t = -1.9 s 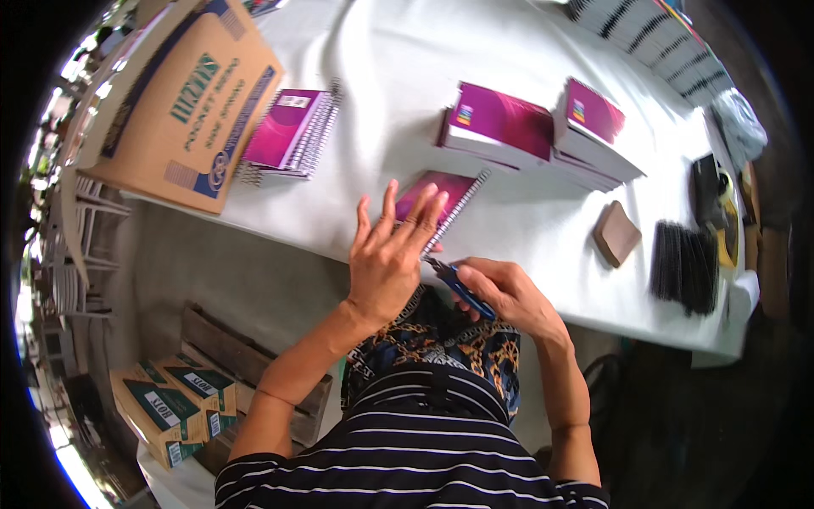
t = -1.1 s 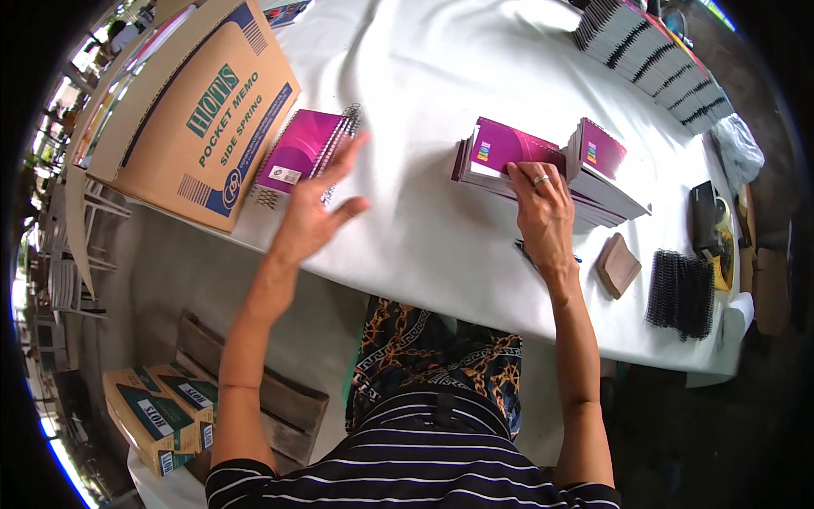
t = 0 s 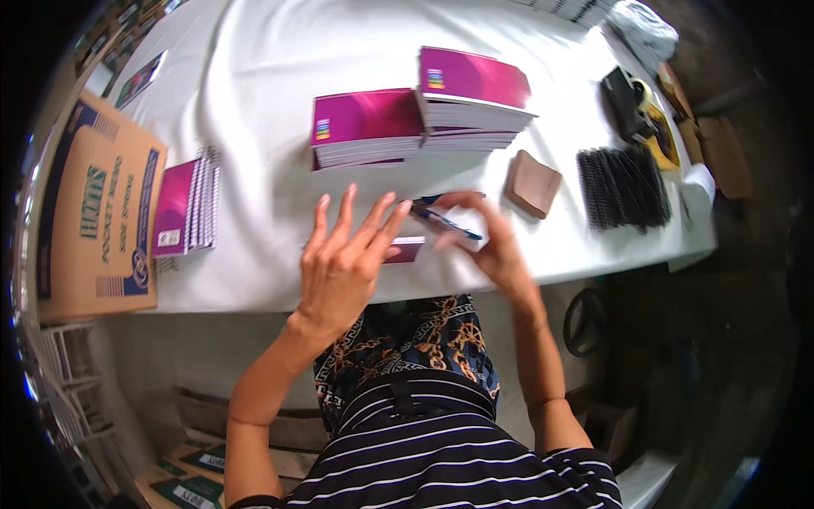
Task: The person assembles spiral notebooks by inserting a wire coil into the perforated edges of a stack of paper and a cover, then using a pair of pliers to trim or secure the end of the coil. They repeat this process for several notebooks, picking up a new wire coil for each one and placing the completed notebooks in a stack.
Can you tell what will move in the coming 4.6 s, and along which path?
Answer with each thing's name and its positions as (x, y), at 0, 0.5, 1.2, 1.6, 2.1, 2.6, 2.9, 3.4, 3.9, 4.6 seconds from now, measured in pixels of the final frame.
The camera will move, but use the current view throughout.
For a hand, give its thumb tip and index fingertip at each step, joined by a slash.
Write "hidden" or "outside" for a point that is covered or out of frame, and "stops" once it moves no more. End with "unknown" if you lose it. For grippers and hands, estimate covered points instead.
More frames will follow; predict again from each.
brown curved pad: (533, 185) (533, 185) (533, 185) (533, 185) (533, 185) (435, 241) (432, 232) (432, 213) (398, 198) (411, 192)
magenta pocket notebook: (375, 248) (380, 256) (371, 252) (370, 248) (372, 259) (362, 244) (363, 234) (381, 226) stops
black wire coil: hidden hidden (459, 244) (449, 240) (452, 272) (455, 268) (460, 255) (443, 236) (429, 230) (401, 223)
left hand: (391, 249)/(410, 201) (394, 263)/(417, 223) (403, 253)/(415, 207) (412, 254)/(429, 209) (413, 279)/(426, 240) (373, 264)/(393, 198) (383, 252)/(391, 184) (384, 232)/(378, 150) (376, 234)/(333, 138) (368, 231)/(338, 152)
right hand: (454, 225)/(458, 202) (595, 159)/(599, 161) (458, 250)/(445, 241) (445, 252)/(453, 234) (449, 270)/(446, 241) (448, 270)/(427, 232) (473, 248)/(425, 222) (481, 219)/(422, 204) (417, 219)/(386, 196) (424, 208)/(402, 176)

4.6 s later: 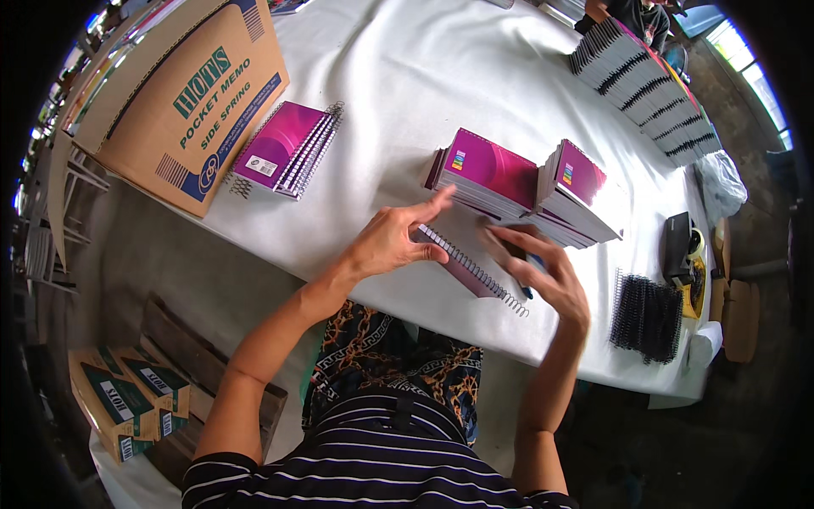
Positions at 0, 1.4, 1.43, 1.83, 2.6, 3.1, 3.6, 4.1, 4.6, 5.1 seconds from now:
blue-handled pliers: (525, 270) (456, 314) (456, 314) (452, 311) (532, 274) stops
brown curved pad: (506, 251) (573, 293) stops
magenta pocket notebook: (458, 263) (444, 240) (444, 240) (445, 238) (279, 125) (276, 146) (280, 137) stops
magenta pocket notebook: (491, 167) (491, 167) (491, 167) (491, 167) (491, 167) (491, 167) (493, 168) (455, 251) (451, 275) (450, 277)
black wire coil: (472, 268) (457, 253) (458, 252) (459, 246) (299, 117) (308, 145) stops
left hand: (447, 263)/(453, 183) (429, 279)/(449, 234) (429, 278)/(449, 233) (422, 274)/(448, 228) (244, 151)/(268, 94) (265, 128)/(269, 103) (306, 109)/(306, 63) (421, 255)/(447, 215) (472, 313)/(496, 236) (468, 295)/(498, 246)
right hand: (510, 268)/(497, 232) (444, 334)/(453, 302) (444, 334)/(453, 302) (450, 323)/(452, 300) (425, 228)/(456, 168) (268, 202)/(263, 170) (504, 203)/(494, 166) (486, 277)/(526, 237) (449, 294)/(462, 281) (627, 279)/(629, 276)

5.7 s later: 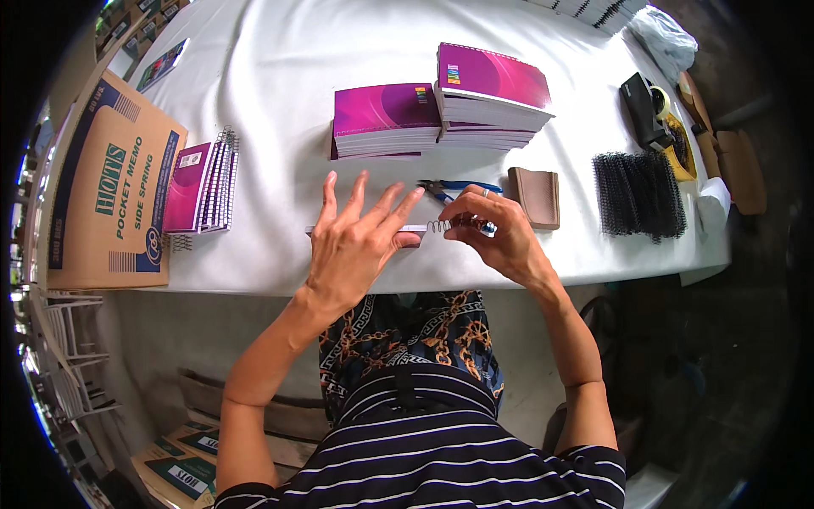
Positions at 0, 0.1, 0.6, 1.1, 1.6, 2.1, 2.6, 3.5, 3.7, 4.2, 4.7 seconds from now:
blue-handled pliers: (453, 191) (453, 191) (453, 191) (453, 191) (453, 191) (453, 191) (453, 191) (453, 191) (453, 191) (453, 191) (428, 192)
brown curved pad: (535, 197) (535, 197) (535, 197) (535, 197) (436, 245) (415, 224) (398, 222) (377, 214) (387, 212) (542, 176) (542, 176)
magenta pocket notebook: (368, 234) (367, 235) (366, 233) (365, 258) (363, 251) (352, 248) (364, 245) (361, 240) (356, 240) (360, 230) (353, 241)
black wire coil: (460, 225) (457, 219) (445, 230) (455, 277) (455, 269) (416, 263) (408, 256) (363, 241) (363, 239) (366, 219) (361, 228)
left hand: (409, 241)/(424, 187) (409, 241)/(422, 189) (419, 244)/(438, 202) (410, 289)/(429, 252) (395, 263)/(413, 184) (388, 265)/(389, 178) (370, 251)/(354, 161) (361, 240)/(308, 160) (352, 240)/(319, 164) (342, 246)/(339, 177) (331, 254)/(352, 199)
right hand: (447, 234)/(444, 216) (444, 230)/(442, 215) (439, 240)/(439, 218) (546, 232)/(530, 188) (456, 263)/(420, 231) (419, 249)/(408, 213) (411, 226)/(374, 209) (391, 211)/(358, 204) (386, 218)/(370, 197) (477, 210)/(459, 174) (442, 201)/(439, 184)

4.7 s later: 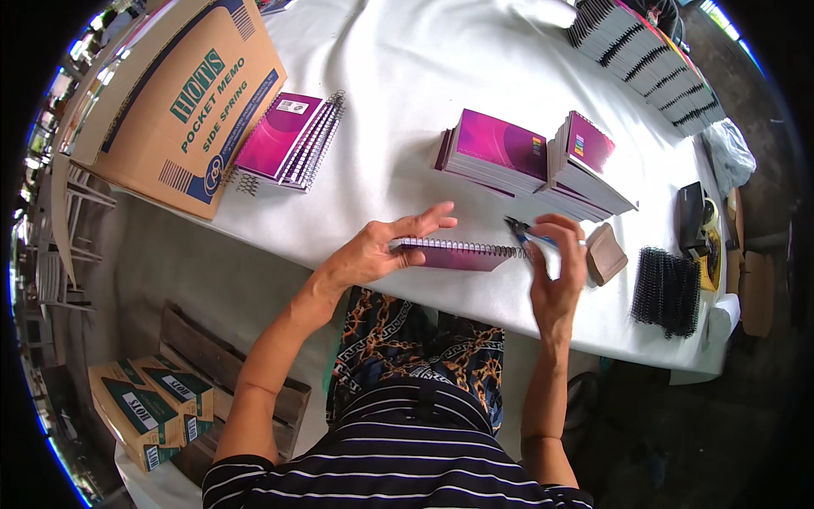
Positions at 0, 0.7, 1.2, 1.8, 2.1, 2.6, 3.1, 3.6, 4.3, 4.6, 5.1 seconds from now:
blue-handled pliers: (532, 238) (462, 281) (455, 285) (537, 233) stops
magenta pocket notebook: (455, 256) (439, 215) (409, 208) (286, 100) (285, 129) stops
magenta pocket notebook: (502, 144) (502, 144) (502, 144) (502, 144) (504, 143) (508, 227) (478, 259) (464, 253) (462, 253) (467, 256) (463, 249)
black wire coil: (464, 247) (448, 213) (436, 213) (300, 103) (308, 134) stops
black wire coil: hidden hidden hidden hidden hidden hidden hidden hidden (634, 268) (641, 278) (547, 263)
left hand: (424, 259)/(451, 215) (438, 238)/(441, 190) (421, 241)/(437, 200) (289, 148)/(295, 93) (302, 188)/(298, 117) (481, 292)/(455, 181) (451, 262)/(472, 216) (481, 273)/(511, 225) (493, 277)/(510, 228) (499, 276)/(517, 230) (496, 266)/(518, 226)
right hand: (526, 247)/(534, 232) (450, 296)/(466, 253) (460, 278)/(447, 287) (420, 173)/(424, 127) (502, 174)/(499, 142) (512, 226)/(518, 220) (483, 274)/(496, 253) (515, 270)/(521, 245) (641, 257)/(645, 256) (661, 263)/(663, 263) (537, 268)/(537, 251)

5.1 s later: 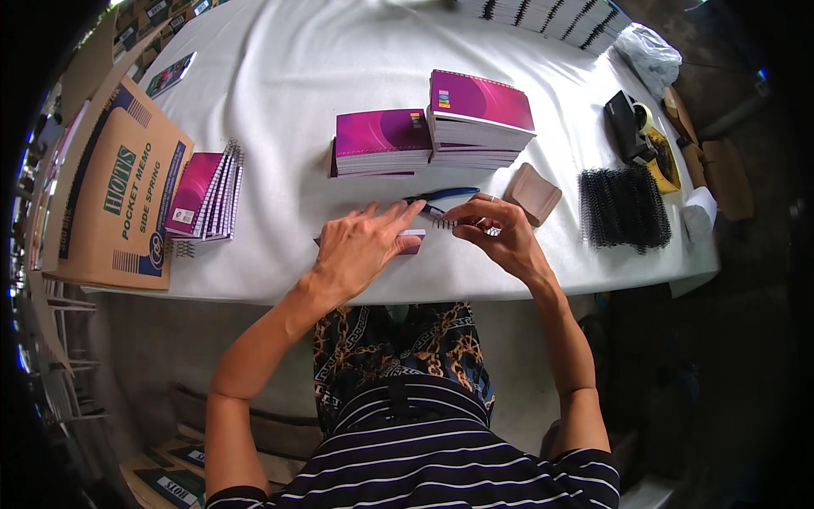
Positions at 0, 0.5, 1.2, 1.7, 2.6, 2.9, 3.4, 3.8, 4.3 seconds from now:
brown curved pad: (533, 195) (533, 195) (529, 192) (431, 259) (401, 234) (410, 237) (378, 234) (517, 203) (530, 200)
magenta pocket notebook: (373, 241) (368, 240) (368, 268) (368, 268) (367, 261) (364, 253) (366, 253) (370, 253) (345, 213)
black wire coil: (460, 224) (448, 230) (463, 290) (448, 279) (420, 267) (410, 259) (379, 254) (381, 246) (355, 216)
left hand: (413, 245)/(421, 200) (409, 243)/(419, 196) (415, 294)/(437, 257) (394, 280)/(414, 214) (376, 264)/(373, 183) (372, 262)/(333, 174) (364, 256)/(326, 176) (348, 258)/(360, 209) (347, 247)/(341, 201)
right hand: (453, 233)/(446, 217) (442, 246)/(433, 237) (523, 222)/(530, 187) (461, 272)/(426, 253) (416, 250)/(402, 230) (417, 251)/(389, 232) (399, 246)/(372, 225) (519, 222)/(517, 192) (448, 218)/(443, 187)

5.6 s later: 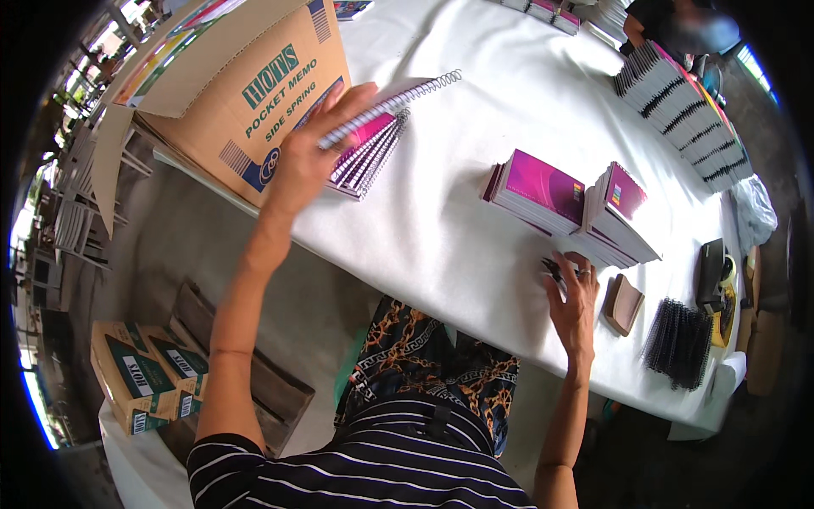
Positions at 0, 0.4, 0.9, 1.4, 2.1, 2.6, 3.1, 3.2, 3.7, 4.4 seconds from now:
blue-handled pliers: (560, 271) (575, 280) stops
magenta pocket notebook: (373, 113) (379, 98) (349, 137) (343, 136) stops
black wire coil: (390, 106) (382, 96) (373, 145) stops
left hand: (364, 141)/(379, 91) (331, 66)/(355, 58) (343, 123)/(349, 108) (415, 185)/(424, 136) (487, 232)/(466, 173) (455, 240)/(453, 185) (458, 248)/(467, 201) (462, 248)/(472, 200) (478, 212)/(494, 163) (489, 203)/(492, 150)
right hand: (545, 278)/(554, 249) (398, 129)/(391, 90) (403, 165)/(392, 125) (549, 223)/(542, 182) (536, 201)/(533, 166) (530, 202)/(528, 177) (536, 196)/(529, 175) stops

